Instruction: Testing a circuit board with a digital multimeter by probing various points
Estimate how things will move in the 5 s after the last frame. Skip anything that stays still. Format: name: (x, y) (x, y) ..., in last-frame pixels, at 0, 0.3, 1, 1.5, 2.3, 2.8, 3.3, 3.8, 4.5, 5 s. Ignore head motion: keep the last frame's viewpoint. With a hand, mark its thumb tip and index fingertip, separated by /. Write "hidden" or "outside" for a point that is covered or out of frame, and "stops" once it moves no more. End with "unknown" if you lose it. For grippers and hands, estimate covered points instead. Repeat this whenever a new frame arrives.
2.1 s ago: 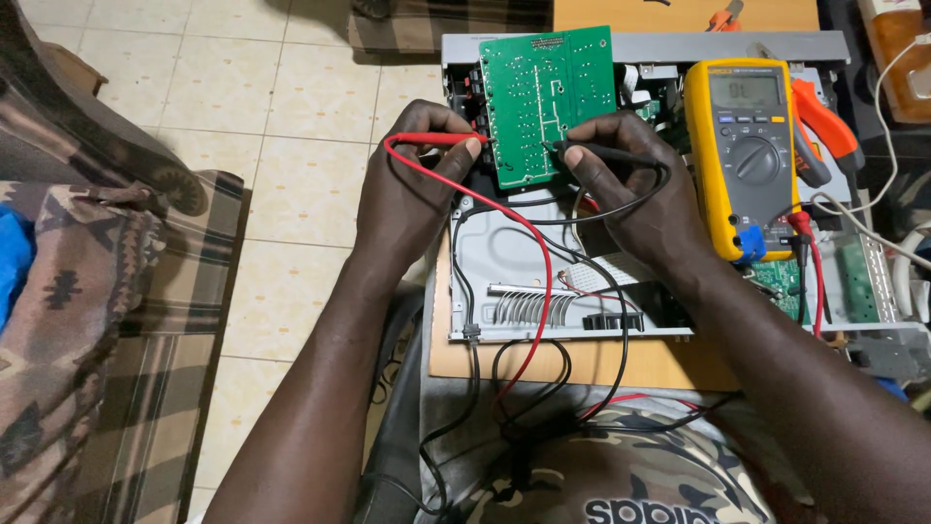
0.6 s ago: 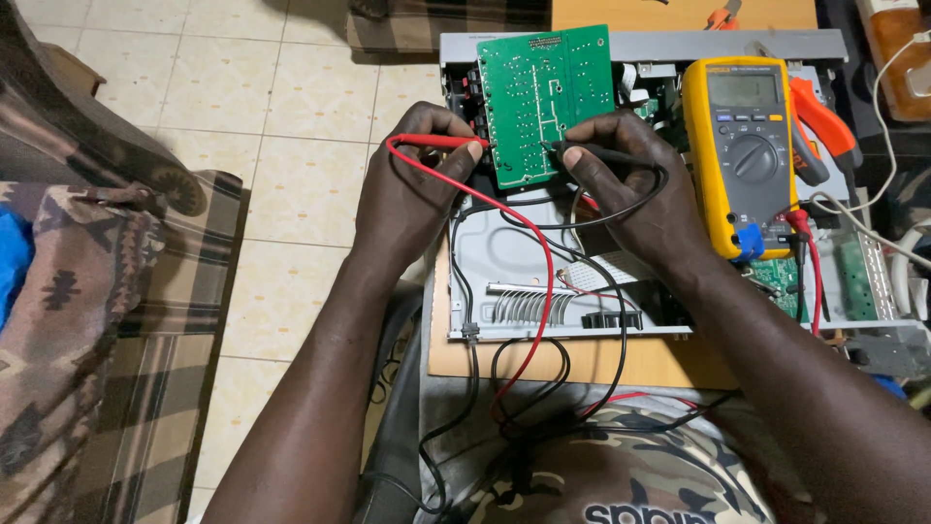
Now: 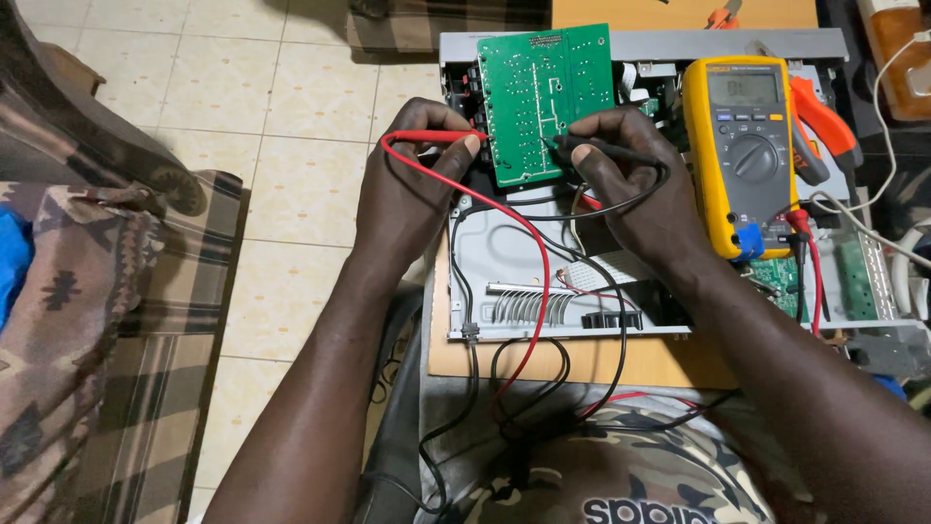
black multimeter probe: (601, 148) (600, 143) (596, 143) (596, 144) (596, 143) (596, 144) (594, 144) (600, 129) stops
right hand: (574, 150)/(570, 128) (571, 144)/(569, 121) (567, 145)/(563, 122) (565, 147)/(561, 123) (570, 146)/(566, 123) (566, 146)/(562, 123) (571, 146)/(569, 132) (578, 129)/(571, 113) stops

